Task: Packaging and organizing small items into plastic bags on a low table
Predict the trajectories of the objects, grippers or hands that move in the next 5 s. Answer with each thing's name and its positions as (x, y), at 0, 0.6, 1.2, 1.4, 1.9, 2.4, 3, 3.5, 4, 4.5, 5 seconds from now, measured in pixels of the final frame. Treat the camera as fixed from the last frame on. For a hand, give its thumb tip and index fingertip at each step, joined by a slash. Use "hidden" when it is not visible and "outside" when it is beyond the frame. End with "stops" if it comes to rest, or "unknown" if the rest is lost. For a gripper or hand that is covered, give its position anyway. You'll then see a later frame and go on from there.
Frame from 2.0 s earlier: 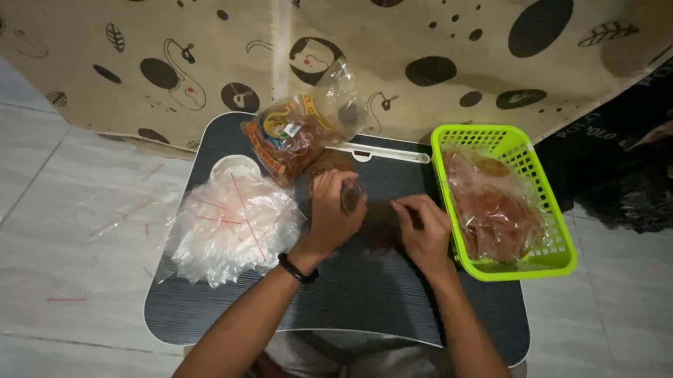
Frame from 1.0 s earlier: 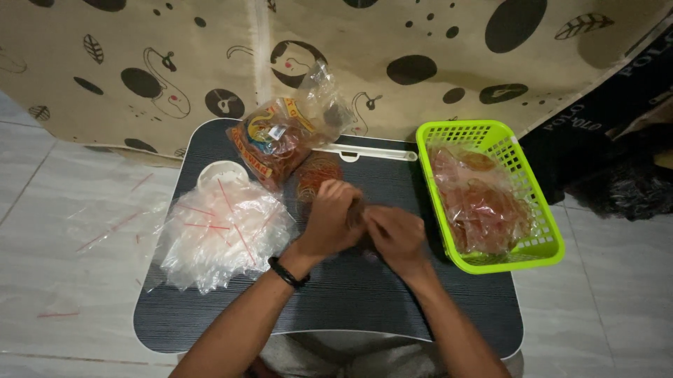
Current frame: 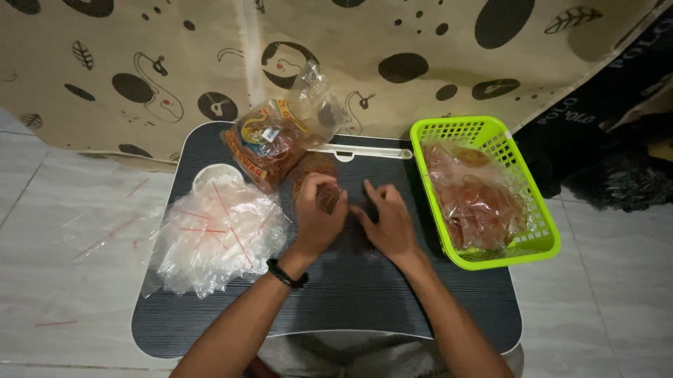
small clear zip bag of rubber bands: (328, 198) (328, 196) (352, 210) (354, 212) (372, 219) (332, 196) (332, 197) (354, 208) (359, 214) (323, 192) (329, 194)
left hand: (343, 191)/(335, 180) (343, 191)/(335, 179) (364, 206)/(357, 190) (360, 214)/(360, 197) (368, 240)/(374, 222) (351, 196)/(339, 181) (350, 194)/(340, 181) (358, 219)/(356, 196) (366, 223)/(363, 206) (341, 188)/(330, 179) (347, 192)/(337, 181)
right hand: (356, 207)/(365, 183) (371, 199)/(373, 202) (377, 207)/(382, 207) (359, 212)/(363, 209) (363, 216)/(388, 172) (378, 197)/(381, 178) (366, 200)/(366, 203) (349, 222)/(347, 218) (355, 252)/(350, 226) (356, 245)/(363, 226) (374, 231)/(370, 231)

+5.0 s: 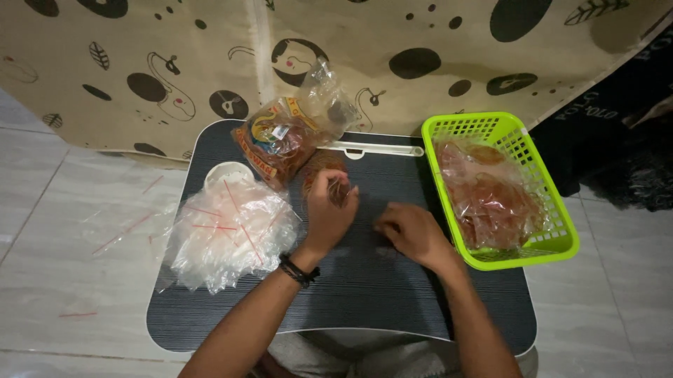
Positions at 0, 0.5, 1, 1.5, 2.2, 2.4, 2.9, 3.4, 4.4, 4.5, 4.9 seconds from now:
small clear zip bag of rubber bands: (338, 191) (358, 206) (371, 218) (350, 201) (336, 192) (336, 192) (337, 191) (353, 202) (339, 194) stops
left hand: (356, 189)/(346, 178) (367, 207)/(368, 192) (378, 231)/(375, 216) (368, 198)/(359, 188) (351, 186)/(340, 176) (351, 186)/(342, 175) (355, 189)/(344, 179) (365, 200)/(359, 186) (356, 190)/(349, 182) (349, 187)/(338, 177) (351, 187)/(340, 178)
right hand: (383, 229)/(379, 229) (373, 212)/(362, 201) (350, 238)/(367, 238) (371, 226)/(371, 204) (367, 242)/(372, 233) (371, 244)/(370, 245) (367, 242)/(362, 244) (377, 212)/(375, 206) (375, 212)/(376, 192) (366, 235)/(366, 216) (371, 228)/(366, 227)

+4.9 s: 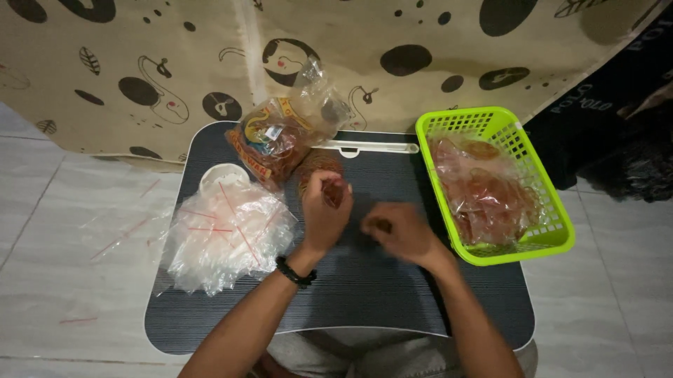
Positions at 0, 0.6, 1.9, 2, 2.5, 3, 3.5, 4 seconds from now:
small clear zip bag of rubber bands: (333, 192) (354, 202) (359, 208) (359, 206) (359, 209) (360, 206) (361, 214) (368, 197)
left hand: (348, 186)/(336, 177) (361, 205)/(359, 190) (368, 210)/(366, 198) (370, 208)/(366, 198) (368, 213)/(366, 200) (370, 213)/(367, 200) (371, 211)/(370, 199) (368, 201)/(371, 172)
right hand: (369, 226)/(363, 226) (353, 227)/(349, 204) (368, 212)/(369, 207) (371, 206)/(371, 204) (352, 233)/(355, 229) (360, 243)/(354, 219) (353, 235)/(350, 224) (382, 193)/(373, 179)

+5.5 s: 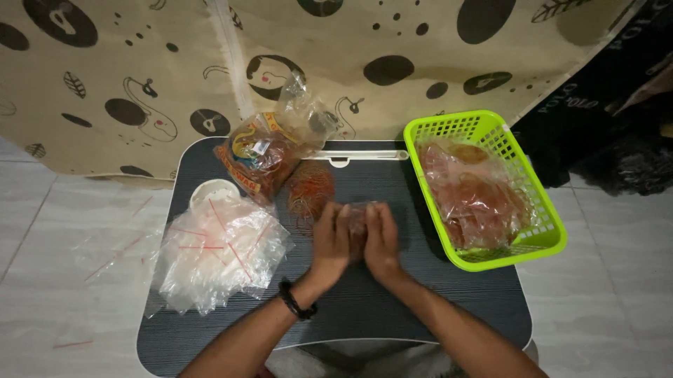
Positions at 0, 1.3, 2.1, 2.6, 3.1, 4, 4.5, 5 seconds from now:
small clear zip bag of rubber bands: (357, 226) (359, 226) (358, 226) (356, 227) (359, 228) (466, 178) (454, 159) (454, 159)
left hand: (343, 208)/(352, 220) (350, 206)/(357, 213) (343, 204)/(348, 211) (347, 210)/(351, 213) (352, 219)/(355, 218) (335, 205)/(344, 211) (350, 208)/(351, 212) (355, 212)/(357, 218)
right hand: (371, 208)/(361, 218) (365, 203)/(361, 207) (369, 207)/(365, 209) (364, 209)/(360, 214) (369, 218)/(365, 220) (493, 143)/(493, 148) (290, 205)/(288, 186) (207, 252)/(216, 242)

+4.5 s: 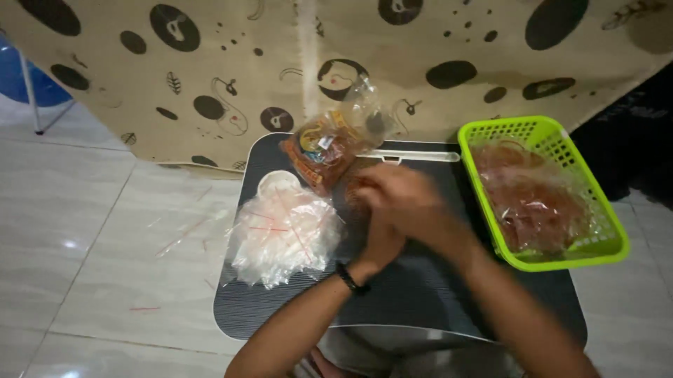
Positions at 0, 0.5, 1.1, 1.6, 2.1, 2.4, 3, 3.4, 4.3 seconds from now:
small empty clear zip bag: hidden (282, 220) (295, 200) (410, 176) (415, 185) (408, 184) (410, 175) (423, 190) (406, 187)
left hand: (407, 199)/(408, 202) (412, 202)/(414, 208) (409, 190)/(417, 196) (408, 199)/(409, 185) (422, 192)/(421, 178) (404, 181)/(411, 182) (420, 198)/(423, 194) (424, 198)/(433, 170) (403, 195)/(405, 185)
right hand: (357, 189)/(357, 172) (277, 227)/(284, 219) (327, 208)/(318, 196) (435, 164)/(433, 165) (413, 191)/(420, 194) (402, 190)/(408, 192) (418, 183)/(418, 181) (416, 191)/(415, 193) (413, 205)/(403, 216)

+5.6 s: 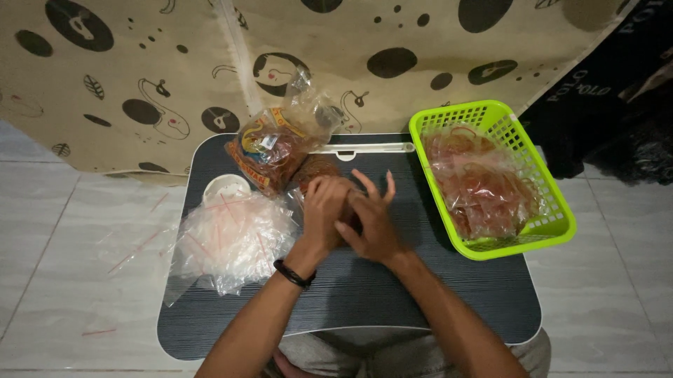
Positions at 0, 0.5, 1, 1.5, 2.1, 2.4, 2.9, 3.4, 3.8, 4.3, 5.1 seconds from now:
small empty clear zip bag: (348, 202) (347, 201) (345, 204) (305, 188) stops
left hand: (354, 196)/(355, 185) (357, 201)/(357, 186) (355, 197)/(356, 191) (327, 174)/(302, 165) stops
right hand: (333, 223)/(339, 209) (331, 223)/(336, 210) (335, 224)/(343, 217) (338, 218)/(331, 198) (362, 186)/(359, 185) (382, 226)/(381, 223) (346, 200)/(349, 188) (353, 189)/(356, 190) (381, 241)/(386, 242) (334, 192)/(336, 184) (375, 219)/(374, 218)

